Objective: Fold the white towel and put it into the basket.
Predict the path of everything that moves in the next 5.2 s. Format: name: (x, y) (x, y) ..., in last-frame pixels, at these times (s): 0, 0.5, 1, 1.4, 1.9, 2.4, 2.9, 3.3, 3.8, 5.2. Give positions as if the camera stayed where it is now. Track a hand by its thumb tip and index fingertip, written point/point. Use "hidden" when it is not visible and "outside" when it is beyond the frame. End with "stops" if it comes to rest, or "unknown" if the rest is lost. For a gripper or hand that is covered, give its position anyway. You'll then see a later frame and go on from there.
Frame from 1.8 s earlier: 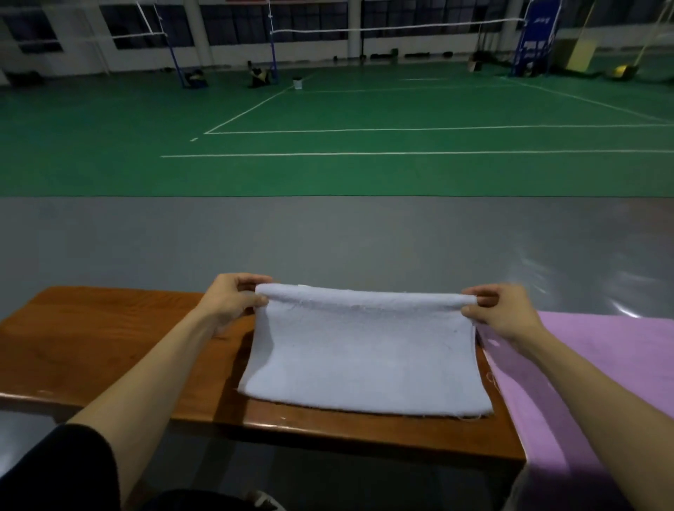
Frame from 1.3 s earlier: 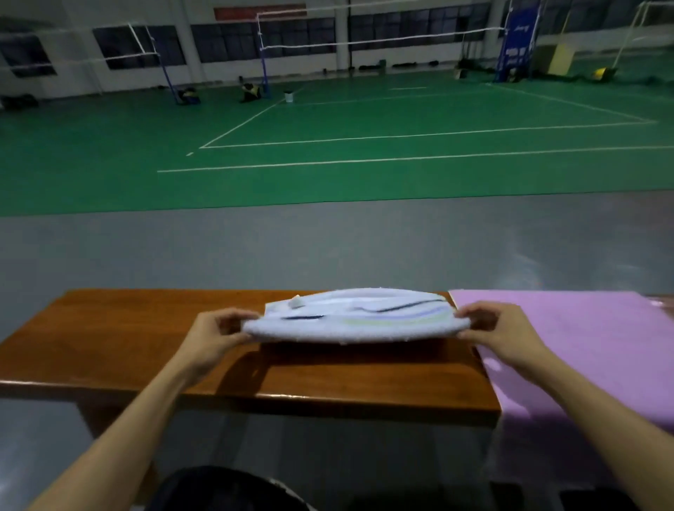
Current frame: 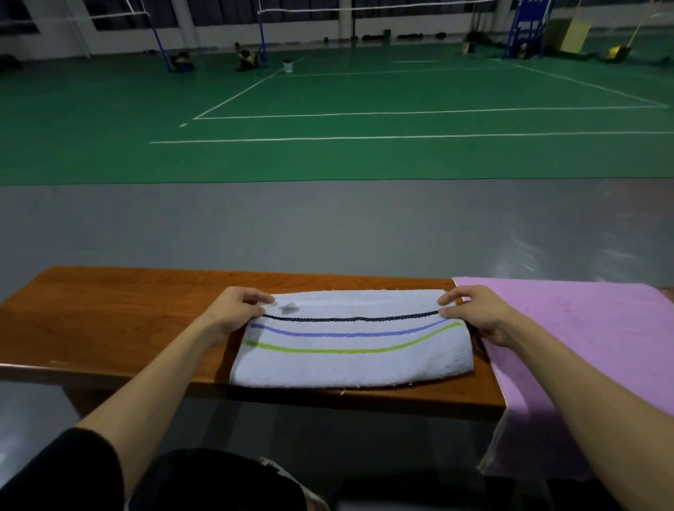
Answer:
white striped towel: (356, 339) (355, 328) (352, 329) (364, 329) (385, 334) (321, 313) (336, 306) (375, 316) (370, 312) (376, 307)
left hand: (261, 308)/(275, 300) (263, 291)/(268, 282) (334, 341)/(337, 305) (428, 295)/(432, 297) (429, 285)/(436, 288) (311, 271)/(313, 267) (296, 317)/(298, 291) (341, 329)/(337, 311) (354, 288)/(353, 279) (349, 310)/(350, 284)
right hand: (441, 320)/(441, 311) (439, 298)/(436, 289) (404, 336)/(417, 302) (456, 348)/(473, 351) (467, 336)/(478, 337) (298, 346)/(304, 338) (356, 322)/(360, 327) (409, 342)/(415, 325) (382, 303)/(384, 285) (404, 304)/(407, 284)

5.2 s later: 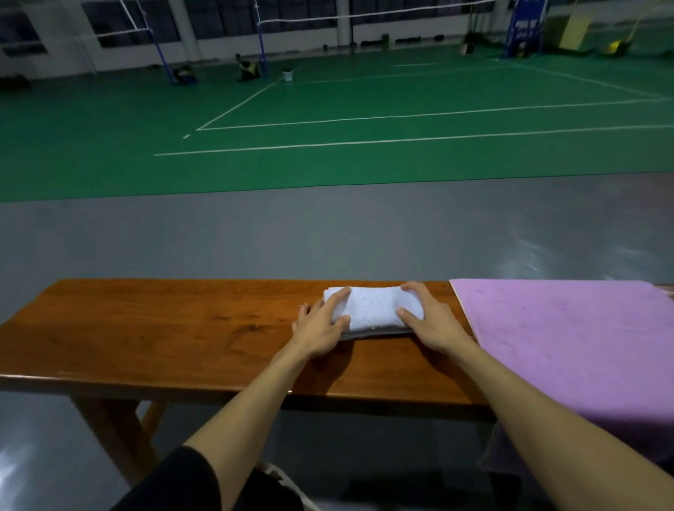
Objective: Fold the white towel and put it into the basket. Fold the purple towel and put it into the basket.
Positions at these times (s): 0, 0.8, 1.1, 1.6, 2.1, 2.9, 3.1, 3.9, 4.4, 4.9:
white striped towel: (373, 311) (192, 366) outside outside outside outside outside hidden hidden hidden
purple towel: (579, 348) (579, 348) (579, 348) (579, 348) (579, 348) (579, 348) (579, 348) (579, 348) (590, 373) (587, 373)
left hand: (347, 315)/(347, 289) (170, 378)/(159, 353) outside outside outside outside outside (480, 351)/(466, 330) (488, 329)/(484, 324) (491, 316)/(488, 314)
right hand: (400, 307)/(403, 288) (240, 346)/(241, 322) outside outside outside outside outside (555, 360)/(569, 338) (672, 347)/outside outside

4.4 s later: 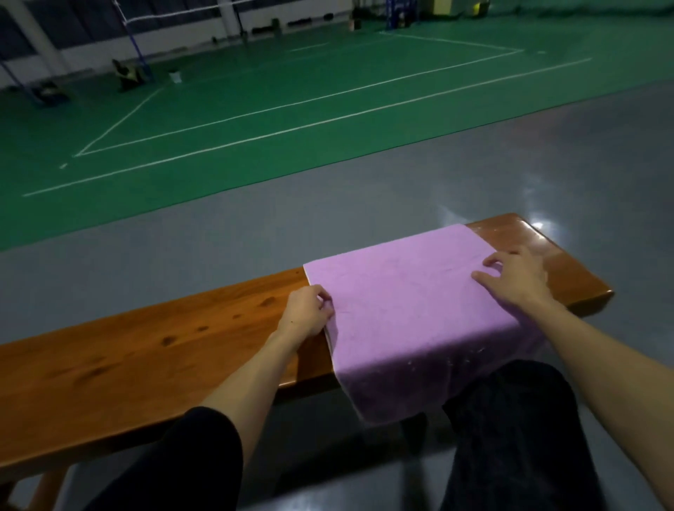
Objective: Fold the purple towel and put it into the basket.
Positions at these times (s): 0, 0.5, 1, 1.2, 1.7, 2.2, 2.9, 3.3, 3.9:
purple towel: (421, 314) (431, 313) (434, 310) (431, 310) (345, 321) (307, 343) (254, 321) (243, 353) (208, 382)
yellow towel: hidden hidden hidden hidden hidden hidden (376, 332) (360, 341) (214, 376)
left hand: (326, 302)/(327, 298) (324, 290)/(324, 289) (336, 313)/(341, 288) (332, 317)/(337, 282) (226, 301)/(235, 263) (228, 347)/(233, 304) (142, 312)/(155, 267) (166, 366)/(177, 337) (108, 348)/(116, 323)
right hand: (473, 274)/(484, 269) (501, 261)/(495, 258) (491, 263)/(491, 255) (492, 269)/(484, 260) (439, 229)/(433, 213) (403, 303)/(393, 290) (363, 231)/(356, 198) (352, 312)/(348, 293) (348, 283)/(340, 251)

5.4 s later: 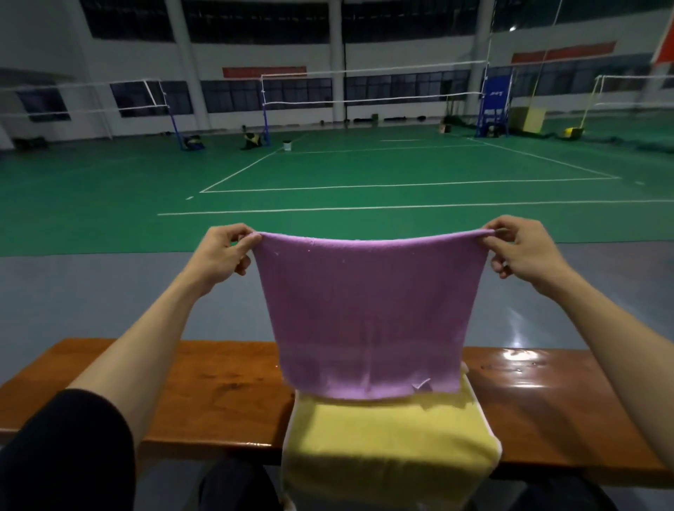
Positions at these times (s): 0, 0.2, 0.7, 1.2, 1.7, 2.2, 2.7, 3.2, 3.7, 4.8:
purple towel: (372, 314) (371, 276) (377, 285) (369, 286) (366, 287) (365, 335) (359, 420) (359, 413) (365, 418) (362, 411)
left hand: (256, 236)/(258, 246) (260, 212)/(264, 222) (278, 206)/(277, 219) (300, 249)/(299, 239) (307, 258)/(307, 254) (287, 337)/(289, 323) (255, 496)/(281, 409) (269, 428)/(281, 407) (289, 335)/(282, 345) (285, 374)/(291, 364)
right hand: (483, 238)/(482, 239) (485, 218)/(485, 218) (472, 205)/(474, 211) (440, 246)/(440, 237) (425, 259)/(427, 254) (445, 336)/(445, 325) (474, 510)/(440, 413) (443, 408)/(440, 395) (409, 335)/(418, 342) (423, 387)/(422, 378)

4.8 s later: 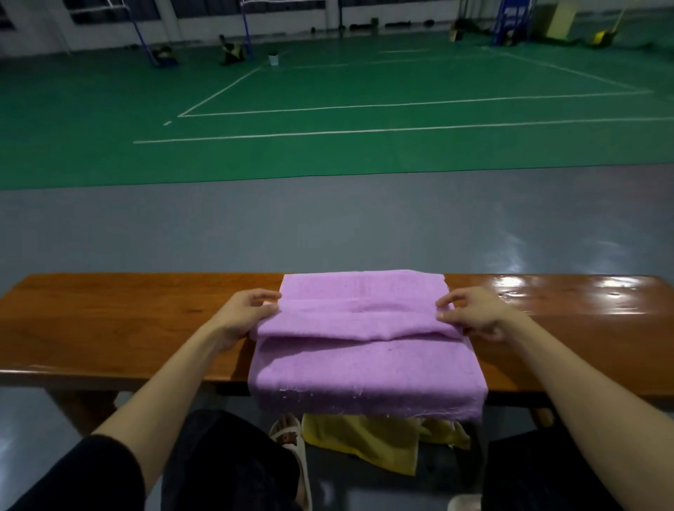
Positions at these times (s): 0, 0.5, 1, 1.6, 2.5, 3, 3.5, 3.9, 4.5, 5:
purple towel: (366, 346) (366, 343) (367, 343) (368, 344) (368, 344) (368, 345) (370, 342) (373, 369) (380, 360) (377, 343)
left hand: (279, 308)/(284, 298) (283, 282)/(281, 277) (291, 275)/(291, 272) (286, 277)/(289, 275) (289, 277)/(288, 275) (288, 277)/(288, 275) (277, 279)/(279, 276) (250, 305)/(254, 302) (265, 286)/(286, 292) (300, 267)/(305, 263)
right hand: (435, 320)/(434, 310) (449, 286)/(442, 274) (427, 281)/(426, 276) (431, 283)/(432, 277) (434, 286)/(436, 287) (432, 272)/(433, 273) (448, 275)/(444, 269) (491, 309)/(499, 305) (490, 285)/(477, 286) (442, 262)/(436, 263)

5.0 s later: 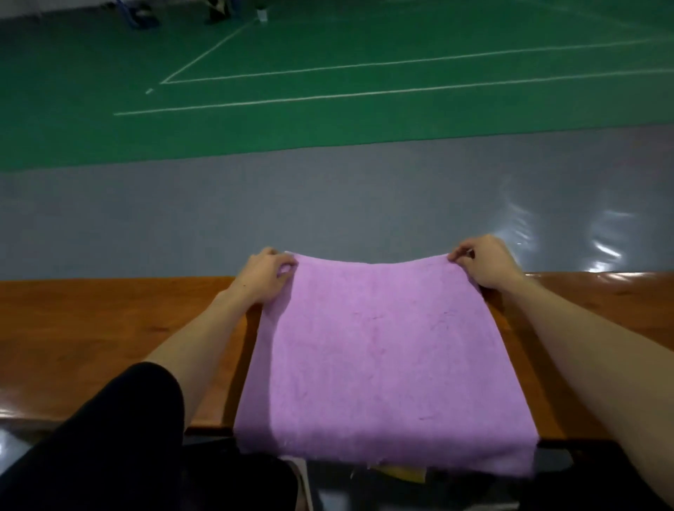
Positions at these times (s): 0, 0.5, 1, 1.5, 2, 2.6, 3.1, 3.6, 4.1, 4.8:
purple towel: (381, 360) (378, 367) (380, 369) (377, 372) (376, 253) (373, 345) (372, 337) stops
left hand: (287, 269)/(293, 263) (273, 339)/(268, 316) (268, 337)/(272, 311) (262, 352)/(272, 322) (233, 225)/(234, 186) (254, 358)/(253, 325) (271, 324)/(267, 312) (278, 315)/(276, 306) (281, 311)/(277, 301) (282, 324)/(278, 309)
right hand: (461, 259)/(453, 260) (480, 348)/(489, 320) (491, 339)/(496, 308) (485, 359)/(475, 327) (526, 224)/(531, 191) (497, 335)/(496, 322) (478, 310)/(473, 297) (473, 302)/(469, 296) (472, 295)/(465, 282) (469, 295)/(467, 285)

